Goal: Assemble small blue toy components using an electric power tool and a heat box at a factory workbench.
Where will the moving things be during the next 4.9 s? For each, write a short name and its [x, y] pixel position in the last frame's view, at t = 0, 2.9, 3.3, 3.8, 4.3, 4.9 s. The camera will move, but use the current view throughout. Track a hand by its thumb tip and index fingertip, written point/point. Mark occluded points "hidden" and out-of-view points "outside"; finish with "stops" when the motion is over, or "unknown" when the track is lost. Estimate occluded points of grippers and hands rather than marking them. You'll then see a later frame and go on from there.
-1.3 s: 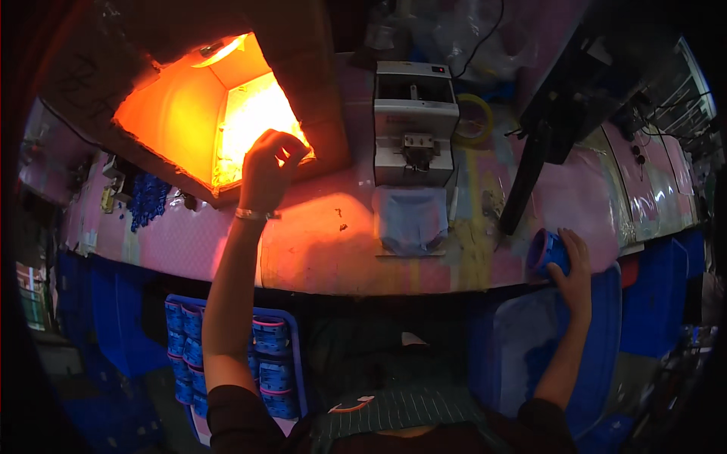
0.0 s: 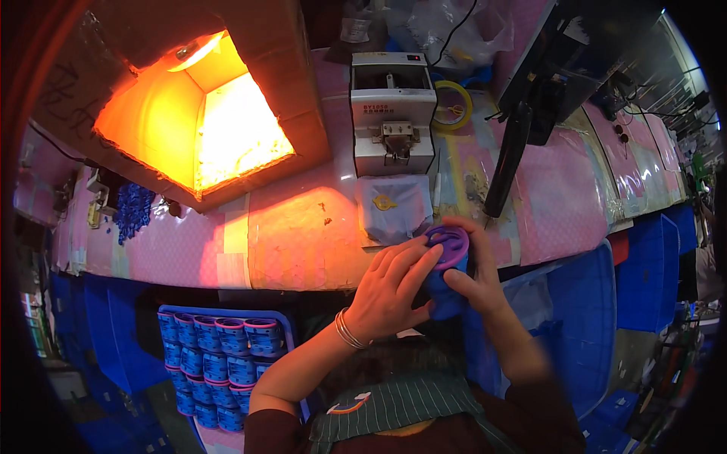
black electric screwdriver: [507, 162] [423, 131] [432, 126] [434, 75] [396, 102] [393, 118]
blue toy shell with pink rim: [448, 270] [545, 225] stops
blue and purple toy insert: [448, 246] [393, 204] stops
left hand: [430, 301]/[441, 245] [410, 241]/[412, 214] [412, 238]/[413, 211] [412, 238]/[414, 211] [412, 238]/[413, 210] [407, 237]/[412, 216]
right hand: [441, 279]/[450, 217] [383, 148]/[396, 128] [398, 129]/[410, 120] [399, 67]/[414, 63] [362, 108]/[378, 98] [356, 133]/[370, 116]

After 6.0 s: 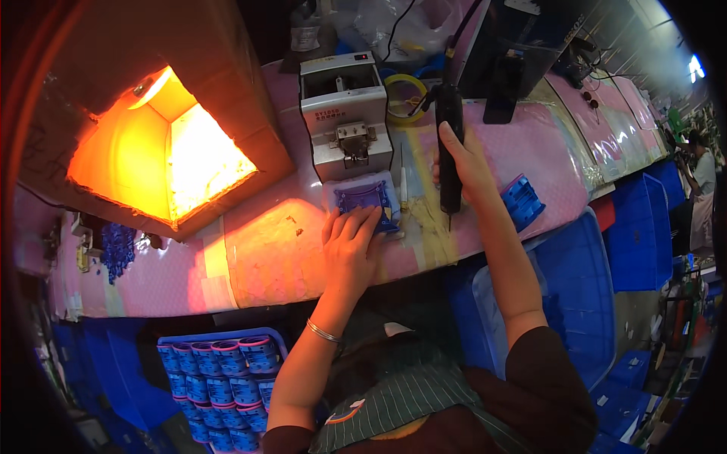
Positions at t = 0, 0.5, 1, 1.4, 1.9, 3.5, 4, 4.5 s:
black electric screwdriver: [450, 150] [466, 150] stops
blue toy shell with pink rim: [521, 203] [521, 203] [517, 197] [373, 206] [368, 204] [278, 436] hidden hidden
left hand: [377, 236]/[377, 211] [376, 239]/[375, 212] [363, 243]/[364, 222] [334, 244]/[330, 228] [357, 221]/[329, 193] [278, 439]/[286, 438] [196, 370]/[176, 372] [242, 303]/[224, 290]
right hand: [441, 122]/[442, 131] [501, 217]/[503, 164] [511, 229]/[525, 172] [385, 237]/[376, 176] [381, 236]/[358, 182] [448, 223]/[443, 192] [587, 284]/[589, 284] [535, 318]/[546, 322]

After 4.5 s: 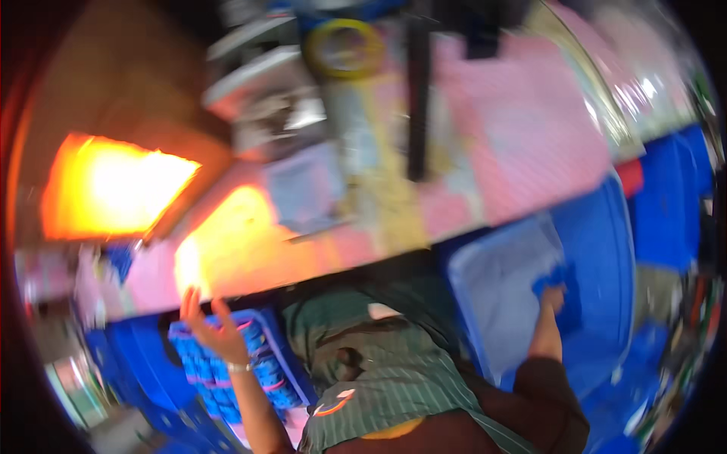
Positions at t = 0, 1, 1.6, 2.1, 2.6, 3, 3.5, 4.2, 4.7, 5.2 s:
blue toy shell with pink rim: [553, 284] [517, 132] [511, 128] [504, 123] [503, 123] [496, 128] [481, 132] [378, 257] [543, 182] [519, 169]
blue and purple toy insert: hidden hidden hidden hidden hidden hidden hidden [373, 229] [263, 248] [315, 193]
small yellow toy piece: hidden hidden hidden hidden hidden [211, 250] [229, 235] [272, 201] [272, 201] hidden
left hand: [213, 300]/[194, 290] [180, 123]/[177, 122] [152, 172]/[164, 168] [235, 235]/[224, 220] [221, 235]/[217, 232] [222, 256]/[222, 251] [308, 185]/[303, 184] [372, 293]/[350, 238] [292, 268]/[227, 214] [326, 228]/[280, 183]
right hand: [547, 283]/[559, 288] [542, 129]/[541, 119] [534, 128]/[531, 121] [529, 121]/[529, 116] [528, 122]/[533, 111] [502, 127]/[519, 87] [488, 162]/[477, 93] [360, 270]/[362, 179] [532, 152]/[552, 126] [439, 111]/[473, 71]

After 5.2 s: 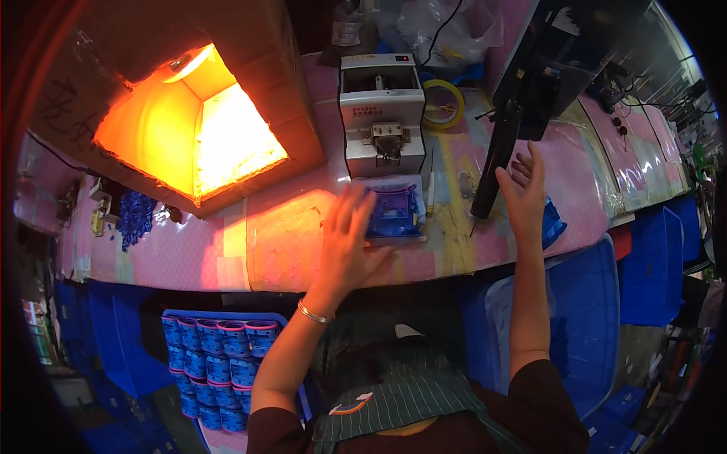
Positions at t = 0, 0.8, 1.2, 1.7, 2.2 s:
black electric screwdriver: [495, 162] [456, 95] [402, 80] [416, 114] [436, 117]
right hand: [498, 170]/[525, 145] [429, 84]/[440, 72] [366, 77]/[386, 65] [379, 112]/[394, 96] [392, 112]/[403, 95]

